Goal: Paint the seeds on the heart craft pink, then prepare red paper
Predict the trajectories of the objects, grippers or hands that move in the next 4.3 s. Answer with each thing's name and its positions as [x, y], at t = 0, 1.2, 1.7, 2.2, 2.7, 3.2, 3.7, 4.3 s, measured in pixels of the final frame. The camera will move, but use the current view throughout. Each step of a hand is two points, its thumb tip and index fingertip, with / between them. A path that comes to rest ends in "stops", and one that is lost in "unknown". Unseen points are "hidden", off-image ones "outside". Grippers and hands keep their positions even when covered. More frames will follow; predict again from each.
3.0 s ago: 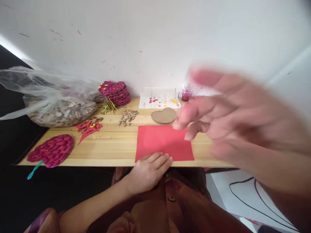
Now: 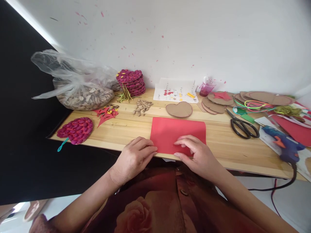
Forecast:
left hand: [154, 153]/[158, 150] [154, 131]/[153, 123] [155, 139]/[155, 126] [153, 136]/[153, 124] [153, 134]/[151, 125] [155, 140]/[150, 123] [154, 140]/[156, 132] [153, 139]/[157, 134]

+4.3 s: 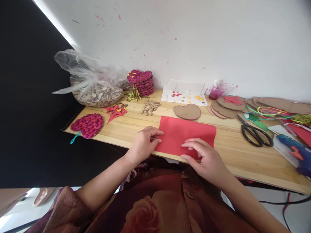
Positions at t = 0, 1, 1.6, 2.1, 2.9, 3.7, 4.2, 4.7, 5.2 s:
left hand: [160, 139]/[164, 134] [159, 139]/[164, 134] [158, 141]/[168, 141] [169, 148]/[178, 144] [178, 146]/[184, 133] [179, 138]/[181, 132] [176, 139]/[181, 129] [178, 139]/[181, 127] [178, 137]/[181, 125]
right hand: [184, 153]/[182, 147] [184, 153]/[183, 147] [184, 153]/[182, 147] [187, 151]/[183, 148] [188, 144]/[183, 145] [184, 140]/[177, 127] [184, 141]/[180, 125] [182, 139]/[182, 123] [182, 139]/[181, 122]

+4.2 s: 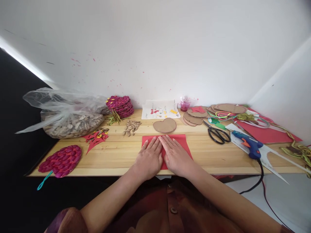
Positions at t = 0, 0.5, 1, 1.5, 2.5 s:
left hand: [159, 154]/[162, 142] [160, 153]/[162, 140] [160, 151]/[162, 139] [160, 149]/[163, 138] [161, 149]/[152, 136]
right hand: [166, 153]/[160, 139] [164, 152]/[162, 137] [164, 152]/[160, 136] [164, 149]/[161, 134] [171, 148]/[182, 135]

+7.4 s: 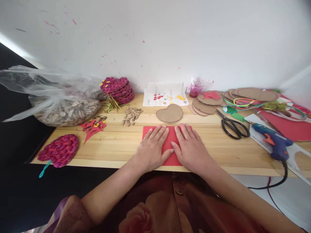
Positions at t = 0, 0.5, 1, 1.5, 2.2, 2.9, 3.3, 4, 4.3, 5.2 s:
folded red paper sheet: [170, 144] [170, 145] [169, 146] [164, 145] [169, 145] [162, 144] [165, 146] [165, 145] [162, 146] [167, 146]
left hand: [172, 149]/[169, 130] [158, 144]/[156, 128] [158, 142]/[155, 127] [153, 138]/[148, 126] [169, 140]/[169, 127] [146, 140]/[150, 126] [159, 145]/[160, 129] [156, 147]/[157, 130] [149, 144]/[149, 128] [155, 128]/[150, 128]
right hand: [174, 142]/[176, 128] [160, 145]/[161, 129] [170, 149]/[174, 128] [171, 148]/[174, 127] [173, 150]/[176, 128] [168, 147]/[175, 125] [170, 143]/[177, 127] [151, 152]/[158, 132] [178, 140]/[187, 124] [184, 141]/[192, 123]

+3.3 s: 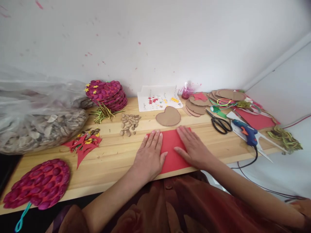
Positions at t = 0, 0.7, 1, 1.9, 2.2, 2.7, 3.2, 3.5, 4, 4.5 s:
folded red paper sheet: [170, 150] [170, 150] [166, 151] [172, 150] [179, 135] [172, 100] [146, 92] [146, 94] [151, 98] [149, 107]
left hand: [164, 151]/[162, 135] [162, 153]/[159, 136] [155, 152]/[151, 136] [158, 135]/[153, 136] [167, 117]/[159, 118] [133, 97]/[149, 103] [139, 102]/[136, 97] [139, 103]/[138, 98] [143, 106]/[141, 100] [145, 107]/[145, 103]
right hand: [174, 147]/[176, 130] [159, 161]/[161, 137] [180, 142]/[184, 126] [186, 143]/[190, 125] [201, 131]/[195, 123] [198, 94]/[191, 97] [187, 102]/[185, 108] [171, 121]/[176, 114] [171, 123]/[175, 112] [169, 124]/[171, 111]

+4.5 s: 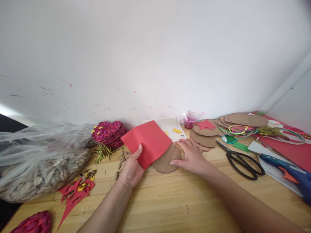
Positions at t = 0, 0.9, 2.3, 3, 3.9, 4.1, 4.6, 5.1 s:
folded red paper sheet: [147, 143] [152, 141] [158, 138] [157, 137] [158, 138] [159, 138] [162, 143] [167, 147]
brown cardboard heart: [166, 158] [170, 168] stops
left hand: [142, 144]/[143, 139] [144, 145]/[144, 139] [148, 146]/[147, 140] [146, 146]/[144, 138] [147, 149]/[148, 144] [147, 149]/[149, 145] [149, 150]/[150, 144] [152, 152]/[154, 147]
right hand: [172, 162]/[174, 144] [178, 145]/[178, 143] [186, 139]/[186, 138] [187, 139]/[186, 131] [194, 139]/[189, 128] [194, 139]/[191, 127] [194, 136]/[190, 125] [192, 137]/[189, 124]

